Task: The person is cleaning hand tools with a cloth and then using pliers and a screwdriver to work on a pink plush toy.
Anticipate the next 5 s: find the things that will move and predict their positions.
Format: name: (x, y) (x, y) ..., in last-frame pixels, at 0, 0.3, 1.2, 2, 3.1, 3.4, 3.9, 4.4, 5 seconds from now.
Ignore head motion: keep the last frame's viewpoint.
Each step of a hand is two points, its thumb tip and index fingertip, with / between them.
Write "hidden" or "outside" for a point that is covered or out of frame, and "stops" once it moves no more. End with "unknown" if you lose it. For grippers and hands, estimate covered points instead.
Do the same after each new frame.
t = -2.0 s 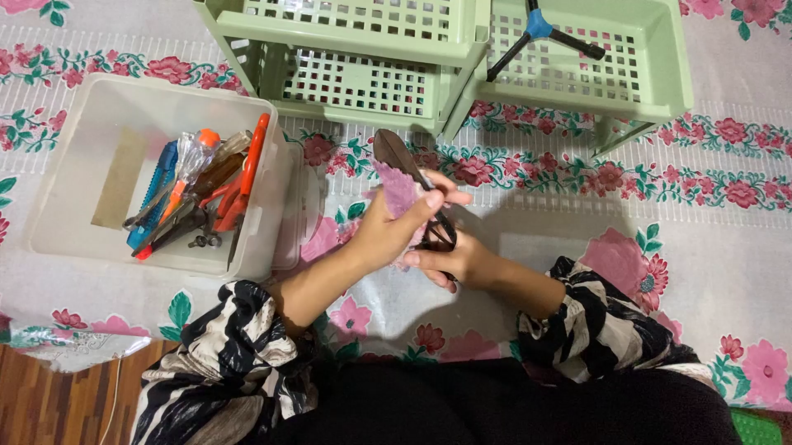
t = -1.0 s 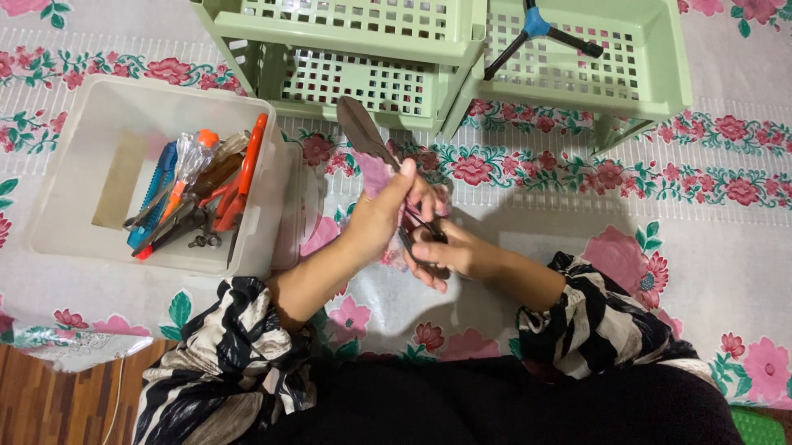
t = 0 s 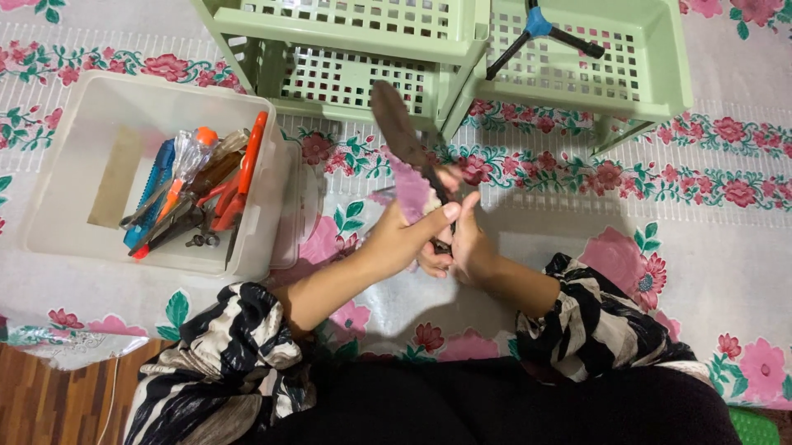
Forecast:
dark metal tin snips: (421, 167) (419, 175) (395, 169) (417, 149) (399, 175) (398, 173) (388, 178) (392, 178) (391, 164)
pink patterned cloth: (412, 192) (409, 208) (418, 197) (391, 182) (360, 152) (361, 157) (346, 150) (357, 148) (413, 178)
left hand: (451, 209)/(452, 183) (462, 219)/(476, 203) (427, 184)/(440, 161) (393, 172)/(388, 166) (369, 132)/(318, 113) (358, 125)/(390, 129) (304, 113)/(360, 122) (329, 117)/(382, 141) (441, 189)/(451, 166)
right hand: (480, 194)/(419, 228) (477, 202)/(418, 221) (421, 214)/(447, 193) (436, 193)/(461, 186) (424, 211)/(450, 196) (418, 215)/(450, 196) (420, 215)/(442, 197) (434, 210)/(445, 209) (434, 211)/(443, 189)

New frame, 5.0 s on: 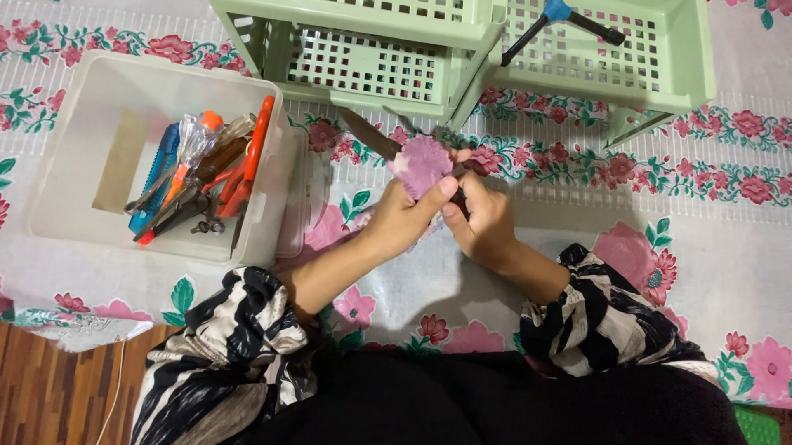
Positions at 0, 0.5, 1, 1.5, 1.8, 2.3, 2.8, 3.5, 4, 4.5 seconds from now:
dark metal tin snips: (398, 155) (390, 156) (394, 151) (364, 154) (368, 145) (374, 149) (388, 156) (411, 144) (645, 54) (652, 53)
pink patterned cloth: (421, 169) (406, 168) (408, 169) (374, 156) (377, 158) (382, 158) (394, 165) (425, 170) (435, 181) (438, 181)
left hand: (450, 181)/(461, 158) (429, 160)/(451, 175) (440, 169)/(451, 175) (396, 135)/(430, 162) (402, 140)/(403, 181) (410, 143)/(426, 168) (421, 154)/(433, 157) (432, 183)/(443, 158) (447, 180)/(447, 163) (448, 178)/(449, 169)
right hand: (441, 204)/(451, 182) (429, 218)/(437, 179) (425, 230)/(434, 190) (420, 224)/(444, 182) (435, 217)/(453, 188) (418, 226)/(438, 198) (415, 233)/(442, 170) (436, 225)/(458, 170) (652, 92)/(691, 51) (671, 86)/(691, 67)

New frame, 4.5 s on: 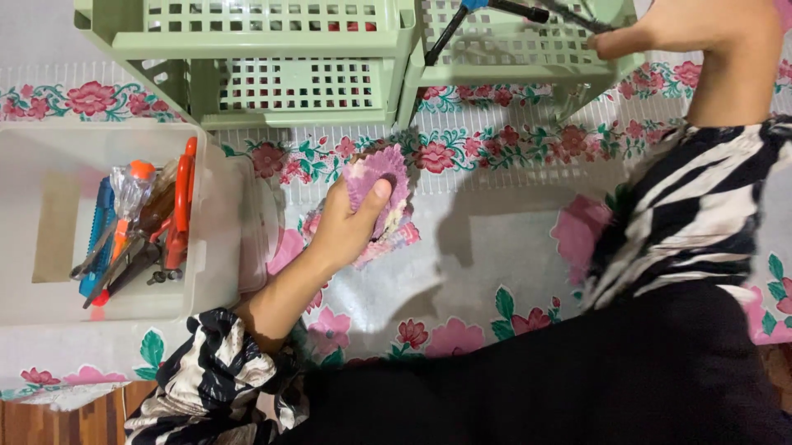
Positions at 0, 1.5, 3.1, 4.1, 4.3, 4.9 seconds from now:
pink patterned cloth: (379, 188) (369, 194) (431, 212) (414, 230) stops
blue utility knife: (99, 232) (99, 232) (99, 232) (99, 232) (108, 251) (89, 260)
left hand: (385, 186)/(391, 173) (325, 144)/(366, 137) (414, 141)/(414, 123) (415, 174)/(413, 168) (414, 175)/(414, 172) (415, 172)/(419, 180)
right hand: (603, 49)/(620, 25) (387, 157)/(375, 114) (57, 215)/(49, 208) (127, 186)/(131, 181) (126, 186)/(129, 181) (79, 200)/(76, 191)

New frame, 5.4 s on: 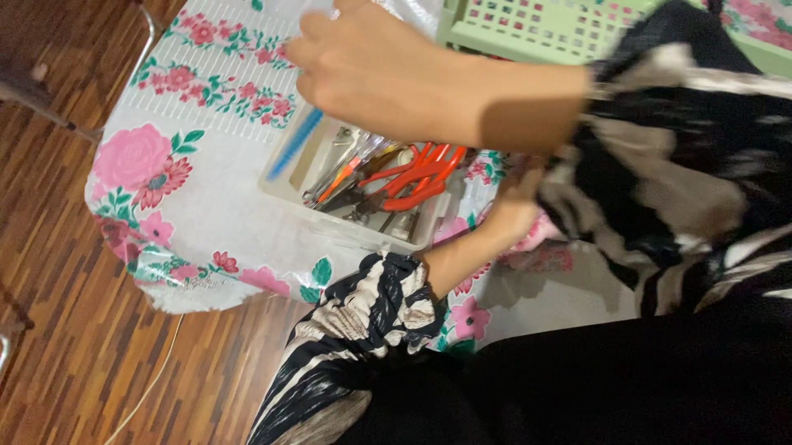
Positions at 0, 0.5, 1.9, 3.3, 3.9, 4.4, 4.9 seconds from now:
pink patterned cloth: (540, 241) (528, 198) (580, 194) (542, 196) (557, 198) (558, 192) (545, 197)
blue utility knife: (298, 138) (593, 161) (567, 195) (555, 196) (562, 208) (559, 194) (558, 203)
left hand: (537, 169)/(547, 160) (510, 154)/(529, 157) (580, 207)/(578, 175) (531, 181)/(536, 173) (553, 199)/(556, 183) (556, 175)/(556, 158) (545, 185)/(543, 174)
right hand: (351, 104)/(353, 92) (589, 208)/(596, 190) (564, 233)/(565, 221) (559, 230)/(554, 226) (560, 230)/(557, 221) (562, 228)/(557, 224) (557, 232)/(555, 233)

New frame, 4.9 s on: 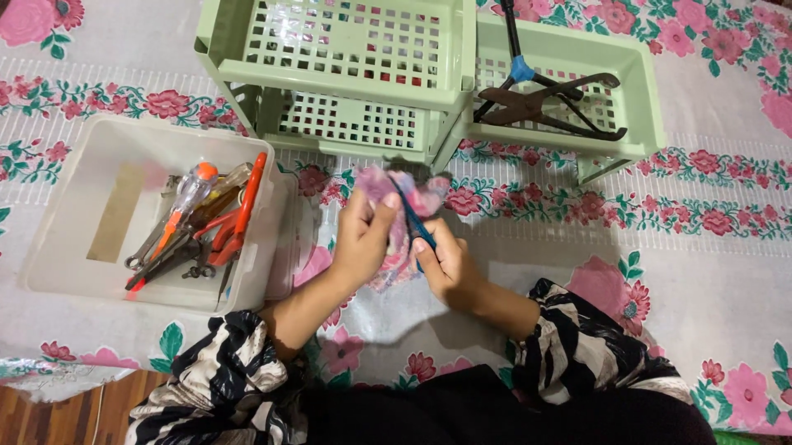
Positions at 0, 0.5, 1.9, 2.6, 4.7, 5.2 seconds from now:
pink patterned cloth: (398, 210) (403, 216) (431, 208) (421, 222) (420, 195) (439, 236)
blue utility knife: (412, 215) (422, 222) (417, 206) (470, 210) hidden hidden
left hand: (393, 199)/(396, 186) (408, 210)/(408, 210) (425, 232)/(423, 218) (433, 233)/(431, 227) (392, 168)/(422, 177) (423, 175)/(438, 164)
right hand: (417, 245)/(418, 245) (425, 243)/(421, 235) (431, 233)/(433, 230) (448, 243)/(446, 225) unknown

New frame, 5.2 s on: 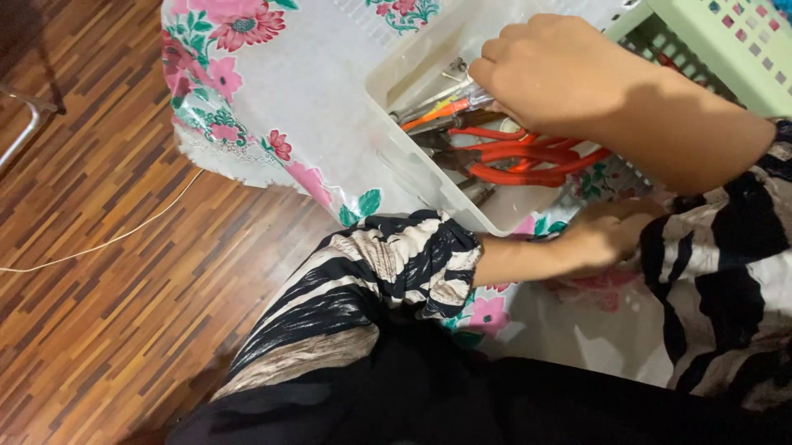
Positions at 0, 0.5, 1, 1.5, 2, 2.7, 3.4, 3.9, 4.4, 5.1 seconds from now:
pink patterned cloth: (606, 274) (648, 242) (639, 216) (633, 217) (649, 242) (633, 223) (621, 196) (662, 241) (655, 224) (642, 248)
orange screwdriver with clear handle: (468, 103) (497, 60) (787, 212) (626, 234) (621, 234) (609, 257) (592, 235) (631, 221) (612, 233) (675, 266)
left hand: (649, 216)/(662, 215) (655, 205)/(663, 225) (640, 190)/(658, 184) (643, 208)/(650, 190) (653, 265)/(659, 229) (648, 244)/(638, 235) (640, 191)/(623, 212) (650, 270)/(644, 251) (647, 253)/(628, 255) (649, 248)/(616, 261)
right hand: (503, 92)/(499, 75) (575, 80)/(563, 47) (738, 263)/(779, 254) (603, 272)/(616, 251) (601, 272)/(634, 254) (606, 271)/(621, 252) (605, 271)/(610, 251) (636, 278)/(627, 258) (613, 267)/(625, 251) (664, 292)/(681, 270)

